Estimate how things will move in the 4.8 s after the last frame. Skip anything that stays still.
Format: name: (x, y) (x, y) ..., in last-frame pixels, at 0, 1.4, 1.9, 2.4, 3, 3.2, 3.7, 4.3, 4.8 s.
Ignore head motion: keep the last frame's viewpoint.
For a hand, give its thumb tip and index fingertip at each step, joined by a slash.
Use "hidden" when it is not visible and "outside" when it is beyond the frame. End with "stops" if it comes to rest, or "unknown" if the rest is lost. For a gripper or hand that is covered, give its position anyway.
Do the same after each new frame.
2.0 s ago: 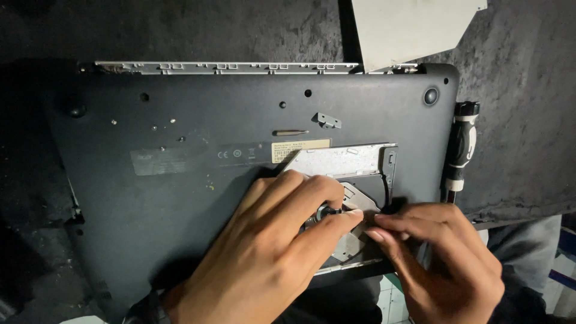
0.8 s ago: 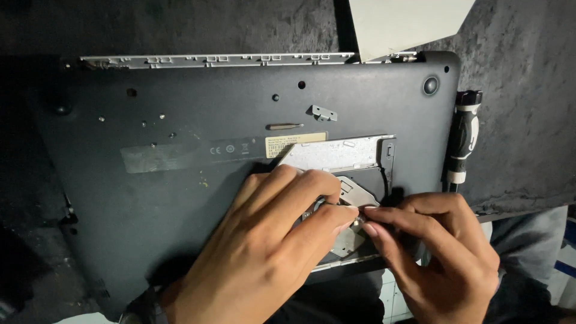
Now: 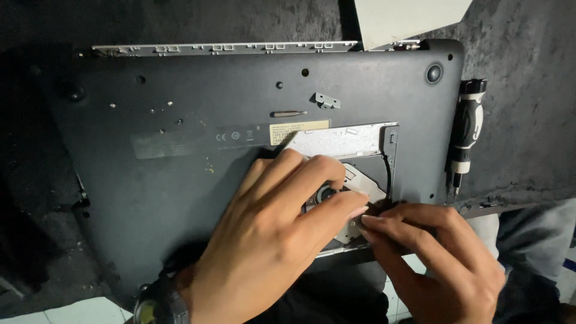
black and white screwdriver: (467, 133) (467, 133) (467, 133) (467, 133) (467, 133) (479, 131) (519, 219) (444, 264) (445, 265)
left hand: (341, 203)/(353, 204) (337, 198)/(339, 213) (337, 197)/(340, 211) (335, 196)/(341, 210) (346, 198)/(346, 203) (351, 201)/(349, 205) (352, 200)/(349, 205) (324, 194)/(340, 205) (322, 194)/(340, 202)
right hand: (368, 220)/(371, 219) (358, 224)/(361, 220) (361, 210)/(361, 211) (381, 215)/(379, 217) (454, 157)/(493, 143) (461, 151)/(508, 129) (499, 234)/(571, 151) (424, 246)/(411, 220) (404, 241)/(398, 231)

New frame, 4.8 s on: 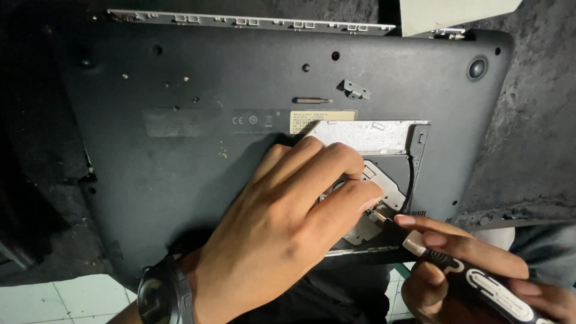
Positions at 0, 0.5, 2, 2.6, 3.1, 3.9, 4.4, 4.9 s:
black and white screwdriver: (468, 278) (464, 278) (466, 282) (452, 281) (455, 280) (455, 280) (462, 283) (455, 278)
left hand: (343, 191)/(363, 202) (347, 189)/(367, 201) (346, 191)/(363, 201) (355, 189)/(366, 200) stops
right hand: (425, 249)/(416, 237) (419, 249)/(410, 237) (428, 255)/(417, 236) (412, 264)/(413, 241) (416, 265)/(415, 240) (420, 272)/(413, 241) (419, 262)/(414, 244) (416, 269)/(412, 241)

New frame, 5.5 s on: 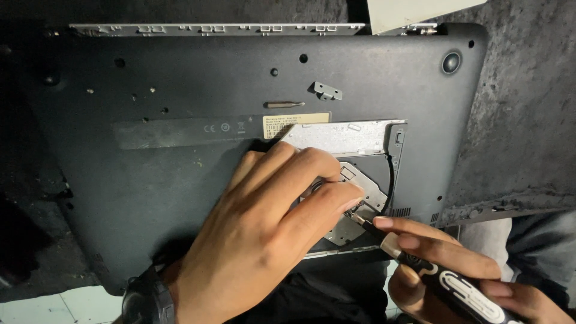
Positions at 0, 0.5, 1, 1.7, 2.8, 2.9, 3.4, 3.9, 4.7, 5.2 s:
right hand: (404, 266)/(395, 239) (403, 266)/(394, 238) (406, 270)/(414, 241) (406, 266)/(403, 240) (400, 269)/(395, 237) (402, 264)/(397, 238) (399, 271)/(393, 236) (400, 265)/(409, 236) (397, 265)/(391, 234) (396, 269)/(393, 240)

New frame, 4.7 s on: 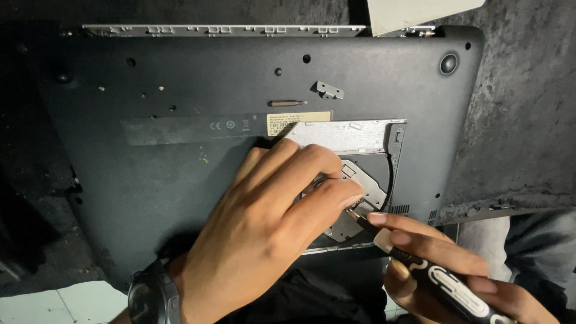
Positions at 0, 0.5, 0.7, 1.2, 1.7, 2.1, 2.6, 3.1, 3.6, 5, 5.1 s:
black and white screwdriver: (430, 274) (431, 280) (422, 284) (508, 271) (501, 214) (520, 231) (530, 159) (513, 138) stops
left hand: (337, 192)/(347, 199) (339, 193)/(347, 198) (335, 189)/(345, 200) (363, 197)/(359, 196) (376, 232)/(373, 225) (380, 242)/(374, 230) (383, 247)/(382, 224) outside (202, 292)/(202, 290) outside/(377, 272) outside/(369, 261)
right hand: (397, 262)/(390, 232) (396, 266)/(392, 237) (429, 273)/(393, 243) (480, 257)/outside (498, 221)/(545, 232) (515, 242)/(570, 251) (537, 170)/outside (472, 239)/(467, 224) (406, 224)/(406, 203) (397, 296)/(403, 298) (395, 292)/(396, 291)

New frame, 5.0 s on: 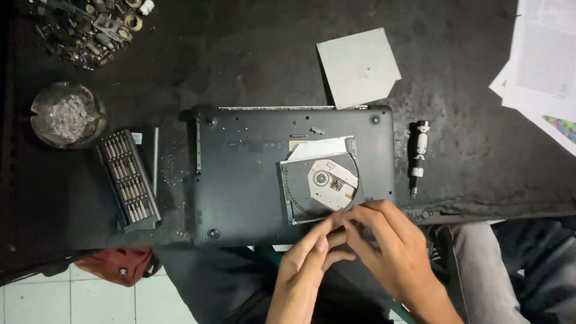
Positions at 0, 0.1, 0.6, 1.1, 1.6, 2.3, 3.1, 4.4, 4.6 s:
left hand: (325, 237)/(340, 209) (321, 231)/(336, 204) (287, 231)/(331, 204) (282, 245)/(339, 217) (326, 253)/(338, 218) (332, 175)/(328, 179) (332, 173)/(324, 174) (328, 177)/(319, 178) (328, 177)/(318, 178)
right hand: (350, 220)/(350, 214) (347, 213)/(345, 207) (347, 213)/(335, 208) (348, 225)/(348, 215) (343, 229)/(346, 222) (345, 185)/(347, 183) (341, 175)/(343, 178) stops

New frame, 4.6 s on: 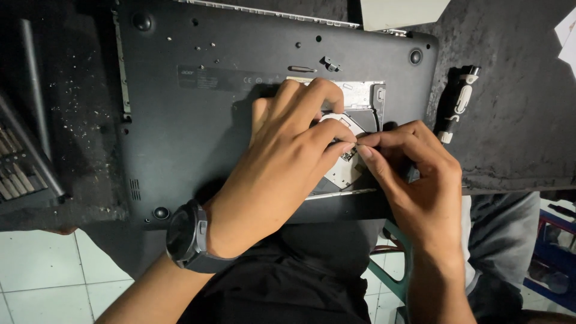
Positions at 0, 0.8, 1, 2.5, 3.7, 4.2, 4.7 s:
laptop optical disc drive: (332, 140) (333, 140) (334, 140) (325, 139) (329, 148) (324, 172) (323, 178)
left hand: (349, 147)/(333, 147) (350, 149)/(339, 146) (353, 149)/(346, 145) (340, 138)/(340, 141) (319, 201)/(315, 180) (284, 206)/(282, 189) (226, 218)/(294, 175)
right hand: (361, 147)/(360, 145) (360, 149)/(361, 145) (361, 150)/(366, 146) (360, 165)/(354, 159) (365, 157)/(358, 132) (336, 209)/(337, 187) (469, 127)/(500, 113)

